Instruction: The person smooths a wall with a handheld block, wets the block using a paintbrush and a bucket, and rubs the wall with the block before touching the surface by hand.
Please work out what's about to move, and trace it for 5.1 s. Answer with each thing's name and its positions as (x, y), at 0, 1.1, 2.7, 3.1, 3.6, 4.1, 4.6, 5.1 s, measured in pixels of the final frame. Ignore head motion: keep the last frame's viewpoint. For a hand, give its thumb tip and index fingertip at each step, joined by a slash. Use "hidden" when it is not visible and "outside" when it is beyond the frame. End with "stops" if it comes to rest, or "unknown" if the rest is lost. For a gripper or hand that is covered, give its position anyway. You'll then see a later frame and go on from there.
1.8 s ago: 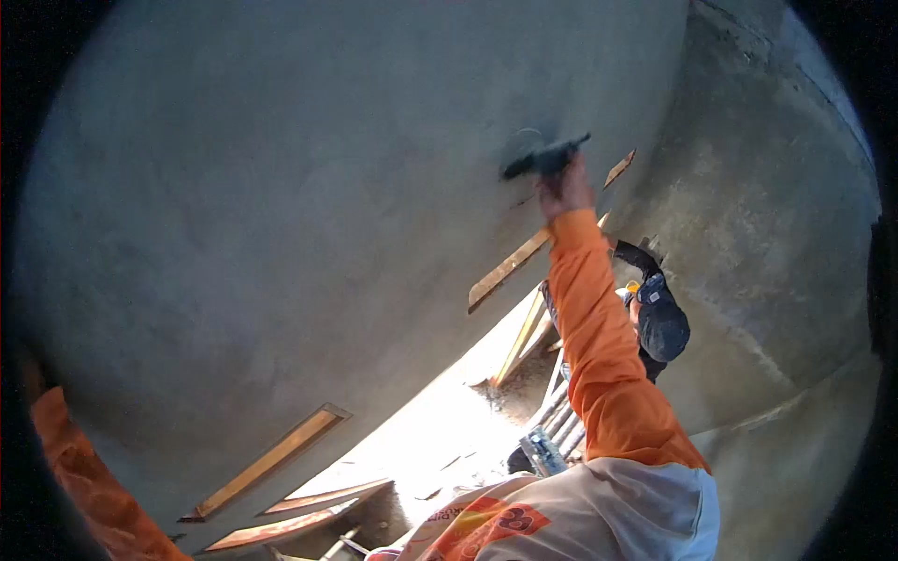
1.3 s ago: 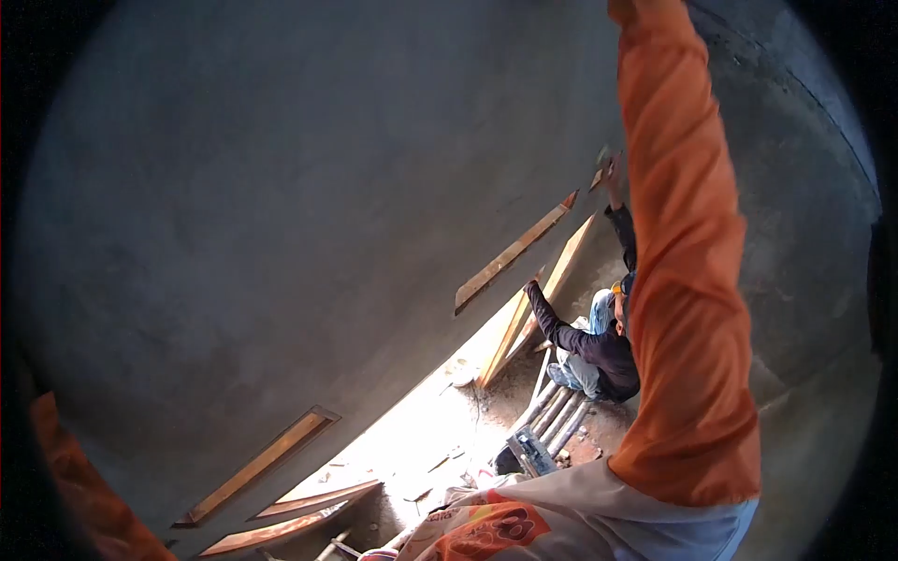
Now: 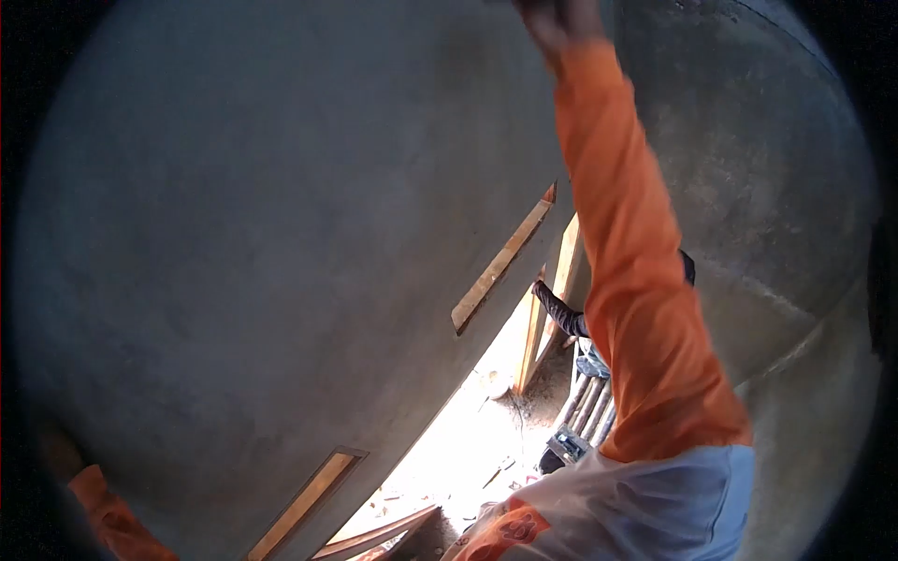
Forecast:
dark rectangular plastering float block: hidden hidden (303, 28) (252, 335) (396, 200) (311, 255) (213, 333) (354, 205)

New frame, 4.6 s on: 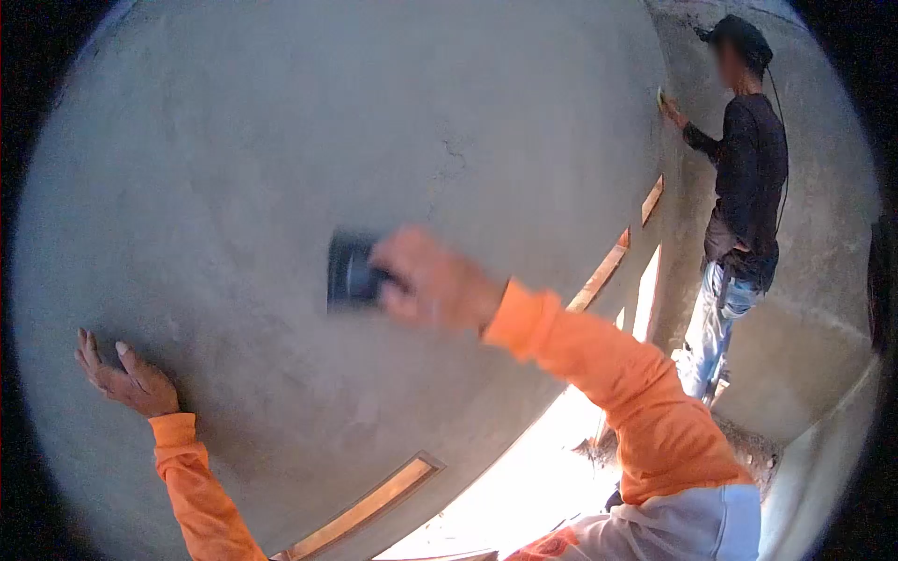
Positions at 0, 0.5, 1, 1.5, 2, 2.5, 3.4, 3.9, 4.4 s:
dark rectangular plastering float block: (359, 271) (469, 205) (518, 225) (552, 240) (449, 370) (563, 243) (470, 277) (530, 200) (572, 324)
left hand: (118, 340)/(87, 329) (116, 338)/(86, 324) (116, 334)/(91, 319) (127, 328)/(95, 309) (133, 338)/(100, 322) (141, 313)/(108, 295) (163, 285)/(126, 265) (172, 276)/(140, 255) unknown
right hand: (395, 288)/(387, 252) (495, 185)/(479, 197) outside (563, 228)/(557, 220) (462, 375)/(459, 351) (580, 231)/(571, 234) (494, 278)/(494, 252) (548, 184)/(536, 191) unknown

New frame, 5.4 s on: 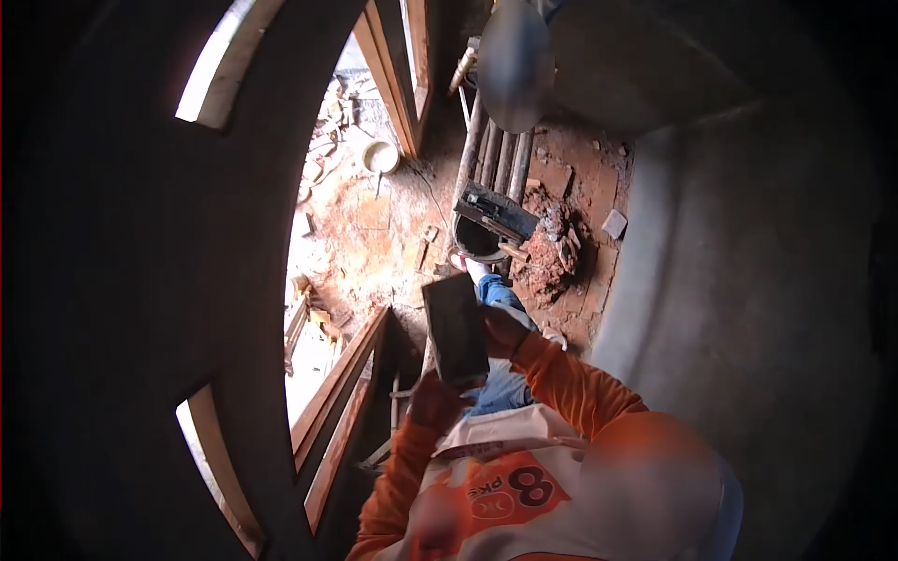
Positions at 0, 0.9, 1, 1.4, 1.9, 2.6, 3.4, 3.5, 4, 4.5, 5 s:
dark rectangular plastering float block: (455, 330) (430, 429) (448, 441) (471, 450) (455, 443) (445, 450) (449, 447) (449, 446) (440, 452) (424, 471) (421, 481)
paintbrush with red-tipped wooden handle: hidden hidden hidden hidden (424, 404) (420, 438) (407, 455) (407, 455) (417, 434) (387, 475) (393, 478)
left hand: (429, 363)/(456, 350) (427, 440)/(429, 430) (448, 454)/(450, 445) (473, 459)/(474, 452) (457, 448)/(458, 444) (446, 445)/(445, 452) (449, 455)/(447, 453) (450, 454)/(448, 452) (442, 454)/(440, 457) (427, 471)/(419, 477) (424, 481)/(417, 485)
right hand: (468, 302)/(448, 306) (485, 301)/(495, 284) (481, 303)/(492, 285) (412, 357)/(409, 348) (435, 406)/(434, 401) (412, 432)/(407, 433) (403, 450)/(402, 450) (403, 449)/(402, 448) (410, 427)/(406, 428) (391, 472)/(387, 474) (393, 472)/(391, 474)

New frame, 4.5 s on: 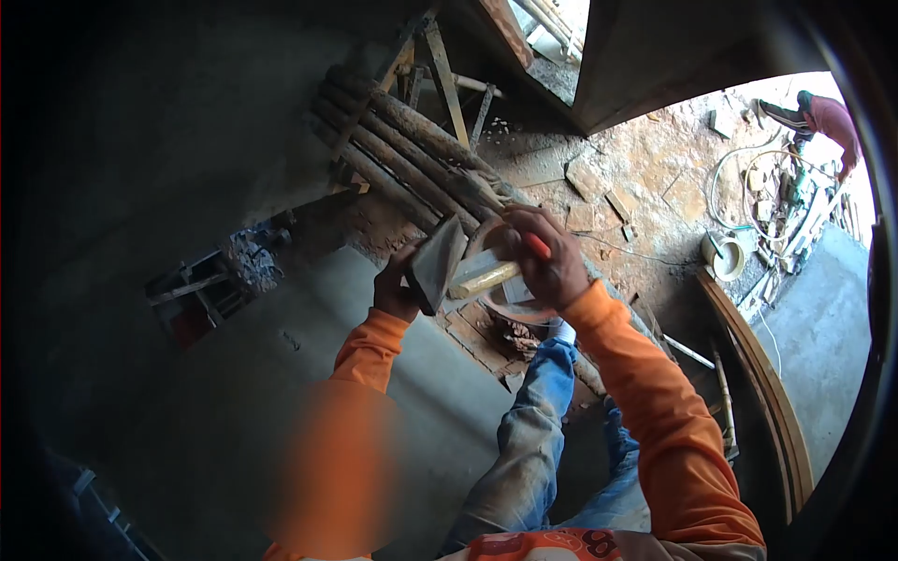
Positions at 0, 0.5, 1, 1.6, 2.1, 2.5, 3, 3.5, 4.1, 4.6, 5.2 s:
dark rectangular plastering float block: (436, 264) (433, 291) (433, 300) (436, 326) (413, 304) (397, 291) (400, 289) (399, 318) (405, 319) (411, 329) (424, 338)
paintbrush with red-tipped wooden handle: (500, 213) (487, 238) (491, 272) (513, 244) (515, 273) (473, 287) (462, 294) (516, 275) (496, 289) (501, 303) (513, 284)
left hand: (432, 267)/(420, 239) (429, 299)/(420, 272) (423, 304)/(419, 288) (435, 333)/(421, 312) (424, 323)/(400, 302) (420, 304)/(405, 290) (418, 299)/(399, 287) (402, 335)/(381, 306) (418, 335)/(396, 305) (423, 341)/(400, 312) (427, 347)/(413, 319)
right hand: (512, 243)/(509, 224) (513, 255)/(506, 240) (546, 228)/(530, 238) (551, 229)/(539, 234) (559, 251)/(548, 258) (522, 281)/(510, 280) (484, 325)/(475, 309) (558, 255)/(546, 260) (556, 263)/(540, 269) (555, 270)/(543, 274) (562, 256)/(548, 262)

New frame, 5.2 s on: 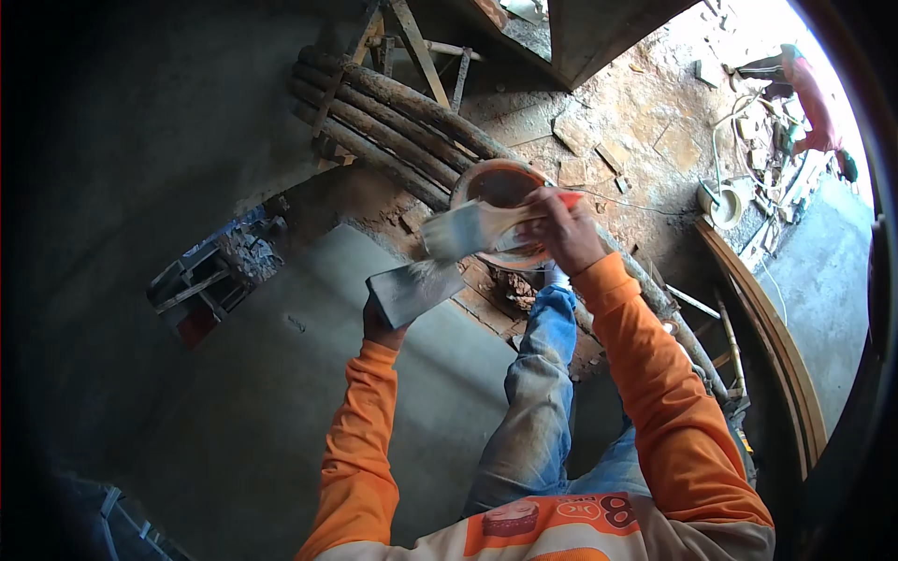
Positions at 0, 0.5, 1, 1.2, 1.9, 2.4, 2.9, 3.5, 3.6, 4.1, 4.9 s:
dark rectangular plastering float block: (414, 290) (415, 309) (652, 531) outside hidden hidden hidden hidden hidden hidden hidden
paintbrush with red-tipped wooden handle: (494, 223) (544, 218) hidden hidden hidden hidden hidden hidden hidden hidden hidden
left hand: (417, 300)/(401, 273) (417, 338)/(395, 294) (645, 550)/(675, 497) (745, 556)/(770, 527) (745, 539)/(765, 519) unknown
right hand: (541, 191)/(528, 198) (552, 228)/(561, 214) (629, 437)/(636, 420) outside unknown

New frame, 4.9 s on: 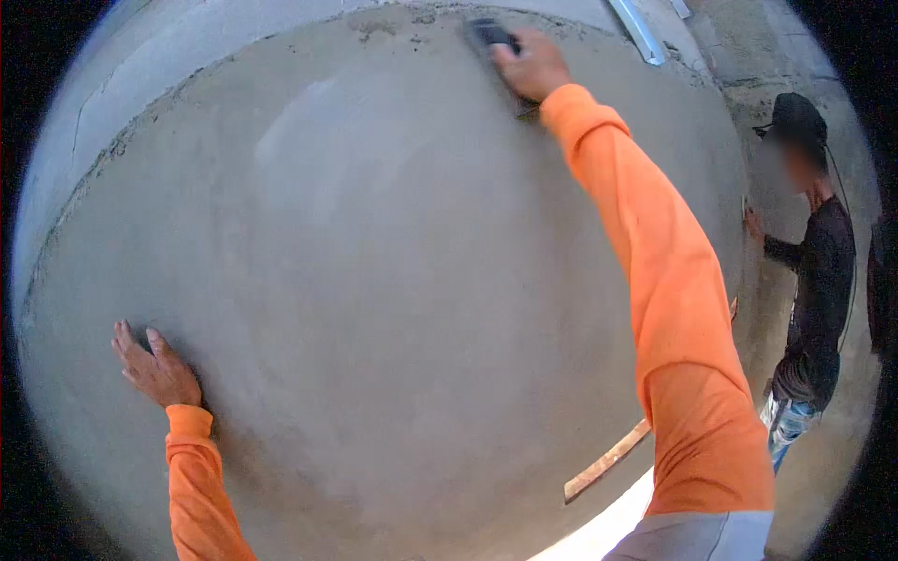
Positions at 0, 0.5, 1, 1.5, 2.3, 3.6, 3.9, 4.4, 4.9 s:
dark rectangular plastering float block: (498, 53) (533, 160) (590, 182) (566, 187) (432, 248) (565, 355) (541, 331) (592, 288) (602, 186)
left hand: (151, 332)/(123, 321) (149, 330)/(122, 318) (154, 328)/(126, 314) (154, 326)/(125, 309) (170, 332)/(141, 307) unknown
right hand: (514, 51)/(524, 39) (542, 146)/(550, 130) (576, 171)/(584, 160) (557, 192)/(571, 193) (449, 295)/(469, 277) (569, 345)/(581, 340) (587, 313)/(600, 309) (595, 287)/(607, 283) (606, 199)/(614, 195)

